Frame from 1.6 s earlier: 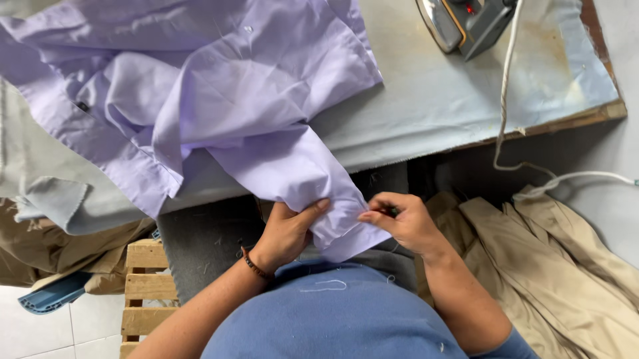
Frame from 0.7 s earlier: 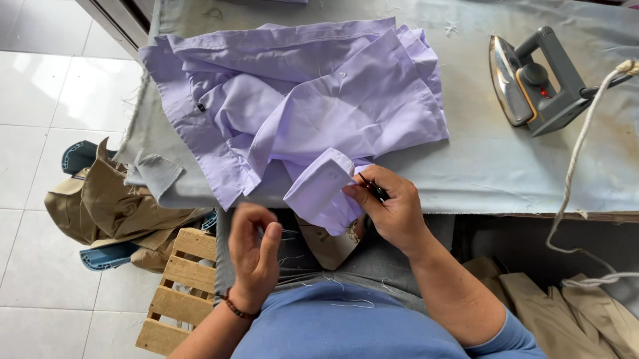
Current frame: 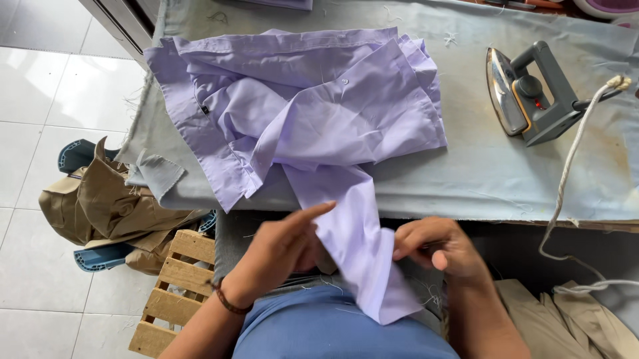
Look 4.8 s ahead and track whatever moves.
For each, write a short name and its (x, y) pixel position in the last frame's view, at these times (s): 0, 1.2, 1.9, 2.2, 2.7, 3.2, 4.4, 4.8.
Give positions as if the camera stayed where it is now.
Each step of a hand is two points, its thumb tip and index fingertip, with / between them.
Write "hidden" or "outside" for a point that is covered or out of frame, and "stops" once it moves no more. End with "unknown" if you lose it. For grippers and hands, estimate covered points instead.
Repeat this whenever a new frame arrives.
lavender shirt: (305, 120) (331, 189) (345, 183) (351, 181) (351, 184) (338, 150) (343, 151) (333, 151)
black thread snips: hidden (502, 196) (515, 141) (522, 178) (532, 237) (453, 73) hidden (348, 87)
left hand: (313, 231)/(331, 211) (235, 194)/(229, 173) (281, 179)/(283, 170) (320, 214)/(314, 168) (252, 147)/(198, 101) (210, 69)/(198, 80) (318, 83)/(319, 85) (321, 76)/(318, 76)
right hand: (449, 262)/(397, 257) (479, 188)/(482, 191) (477, 128)/(502, 125) (420, 214)/(418, 214) (510, 218)/(519, 210) (443, 73)/(443, 67) (366, 83)/(364, 72) (337, 86)/(344, 85)

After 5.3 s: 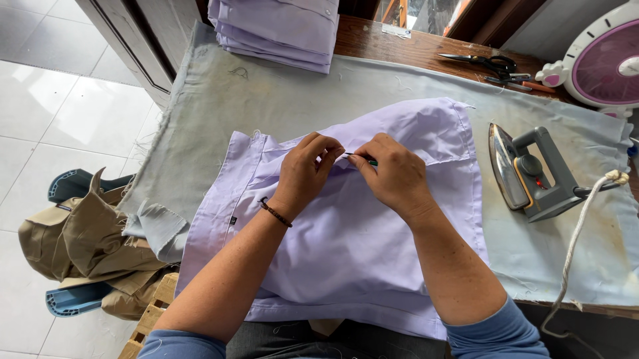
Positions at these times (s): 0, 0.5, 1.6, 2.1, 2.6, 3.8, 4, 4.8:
lavender shirt: (341, 219) (342, 221) (344, 220) (350, 216) (348, 213) (347, 226) (375, 240) (402, 226)
black thread snips: (362, 159) (359, 164) (390, 139) (393, 153) (391, 153) (427, 183) (453, 218) (371, 265)
left hand: (340, 149)/(337, 150) (341, 151)/(339, 152) (234, 184)/(217, 174) (234, 169)/(236, 170) (183, 172)/(183, 164) (261, 151)/(254, 142) (302, 212)/(298, 206) (323, 246)/(324, 238)
right hand: (354, 157)/(360, 158) (350, 162)/(357, 163) (385, 134)/(387, 134) (378, 150)/(384, 147) (380, 151)/(383, 148) (411, 172)/(419, 180) (427, 202)/(442, 194) (362, 264)/(369, 249)

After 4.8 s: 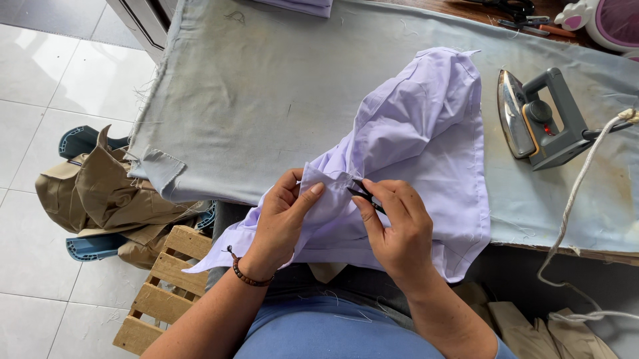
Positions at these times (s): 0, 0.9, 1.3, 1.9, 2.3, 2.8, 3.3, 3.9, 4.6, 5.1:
black thread snips: (365, 196) (365, 198) (368, 199) (353, 193) (354, 197) (344, 199) (373, 201) (416, 182) (360, 208) (352, 206)
left hand: (320, 183)/(321, 177) (311, 192)/(313, 185) (312, 196)/(314, 189) (319, 199)/(312, 187) (314, 194)/(316, 186) (315, 193)/(317, 187) (315, 195)/(319, 189) (336, 208)/(335, 192) (323, 201)/(321, 196) (329, 205)/(326, 202)
right hand: (357, 196)/(364, 180) (350, 191)/(355, 188) (353, 191)/(356, 192) (353, 195)/(354, 182) (352, 197)/(350, 187) (345, 202)/(345, 190) (335, 200)/(349, 171) (390, 167)/(378, 174) (353, 210)/(357, 189) (349, 205)/(352, 195)

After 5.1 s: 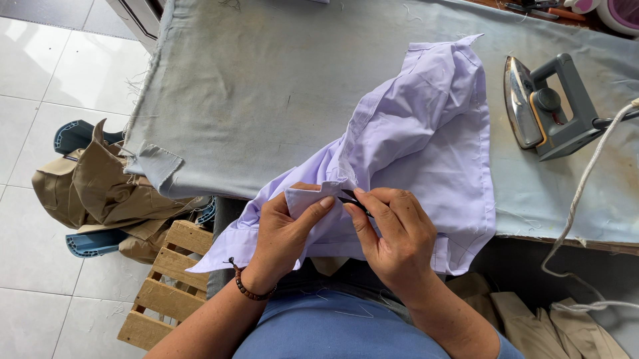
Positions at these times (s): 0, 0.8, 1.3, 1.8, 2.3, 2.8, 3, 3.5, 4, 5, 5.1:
lavender shirt: (394, 160) (396, 159) (391, 153) (392, 166) (393, 172) (394, 171) (392, 172) (387, 173) (386, 175) (378, 167) (388, 160)
black thread snips: (355, 201) (351, 198) (403, 196) (378, 239) (378, 243) (374, 240) (373, 239) (421, 196) (391, 189) (382, 185) (369, 193)
left hand: (331, 200)/(328, 197) (334, 204)/(334, 203) (337, 219)/(341, 218) (333, 228)/(342, 232) (342, 232)/(347, 239) (339, 237)/(346, 238) (337, 232)/(343, 242) (336, 238)/(340, 248) (289, 212)/(285, 210) (317, 193)/(297, 165) (317, 200)/(308, 174)
right hand: (352, 201)/(355, 191) (347, 198)/(351, 191) (370, 189)/(369, 194) (368, 239)/(374, 227) (373, 241)/(380, 239) (366, 238)/(373, 235) (367, 236)/(368, 232) (402, 184)/(400, 190) (375, 196)/(376, 193) (354, 182)/(357, 155) (359, 187)/(351, 173)

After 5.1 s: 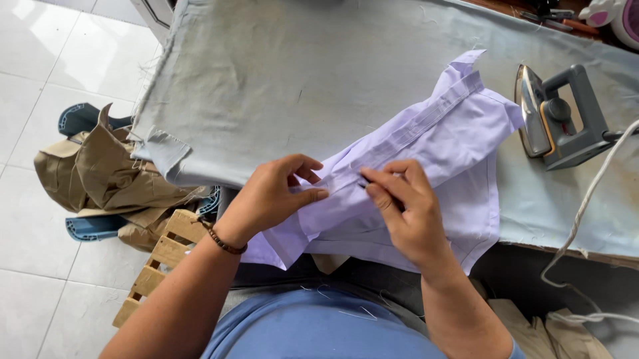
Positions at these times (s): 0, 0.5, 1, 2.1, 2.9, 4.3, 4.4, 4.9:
lavender shirt: (399, 160) (391, 173) (394, 174) (398, 170) (403, 169) (389, 185) stops
black thread snips: (379, 191) (358, 200) (363, 202) (385, 190) (394, 201) (409, 197) (403, 199) (448, 178)
left hand: (326, 196)/(318, 169) (332, 210)/(330, 190) (335, 209)/(333, 191) (306, 217)/(310, 204) (356, 199)/(362, 194) (316, 223)/(332, 214) (335, 220)/(339, 186) (369, 213)/(371, 206)
right hand: (371, 185)/(363, 170) (349, 197)/(357, 194) (354, 195)/(358, 197) (362, 194)/(366, 190) (378, 198)/(381, 183) (391, 200)/(393, 197) (383, 201)/(388, 202) (429, 174)/(440, 146)

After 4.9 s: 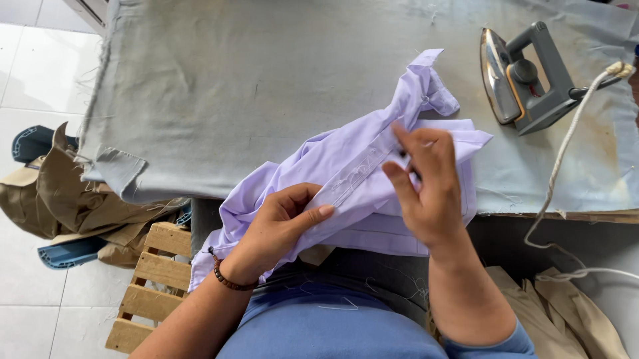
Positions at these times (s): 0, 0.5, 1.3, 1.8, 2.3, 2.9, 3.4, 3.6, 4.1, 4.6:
black thread snips: (407, 163) (363, 198) (365, 197) (376, 186) (356, 212) (386, 193) (409, 177) (418, 172) (369, 205) (374, 204)
left hand: (335, 208)/(338, 200) (338, 204)/(346, 196) (336, 208)/(345, 199) (333, 211)/(339, 202) (339, 215)/(344, 208) (320, 230)/(328, 219) (349, 208)/(347, 206) (351, 204)/(348, 199) (353, 209)/(352, 205) (353, 206)/(353, 202)
right hand: (387, 161)/(395, 130) (353, 196)/(358, 188) (352, 191)/(356, 186) (370, 188)/(368, 164) (352, 211)/(354, 200) (357, 202)/(363, 194) (390, 168)/(383, 169) (403, 167)/(404, 139) (357, 203)/(362, 195) (363, 201)/(367, 195)

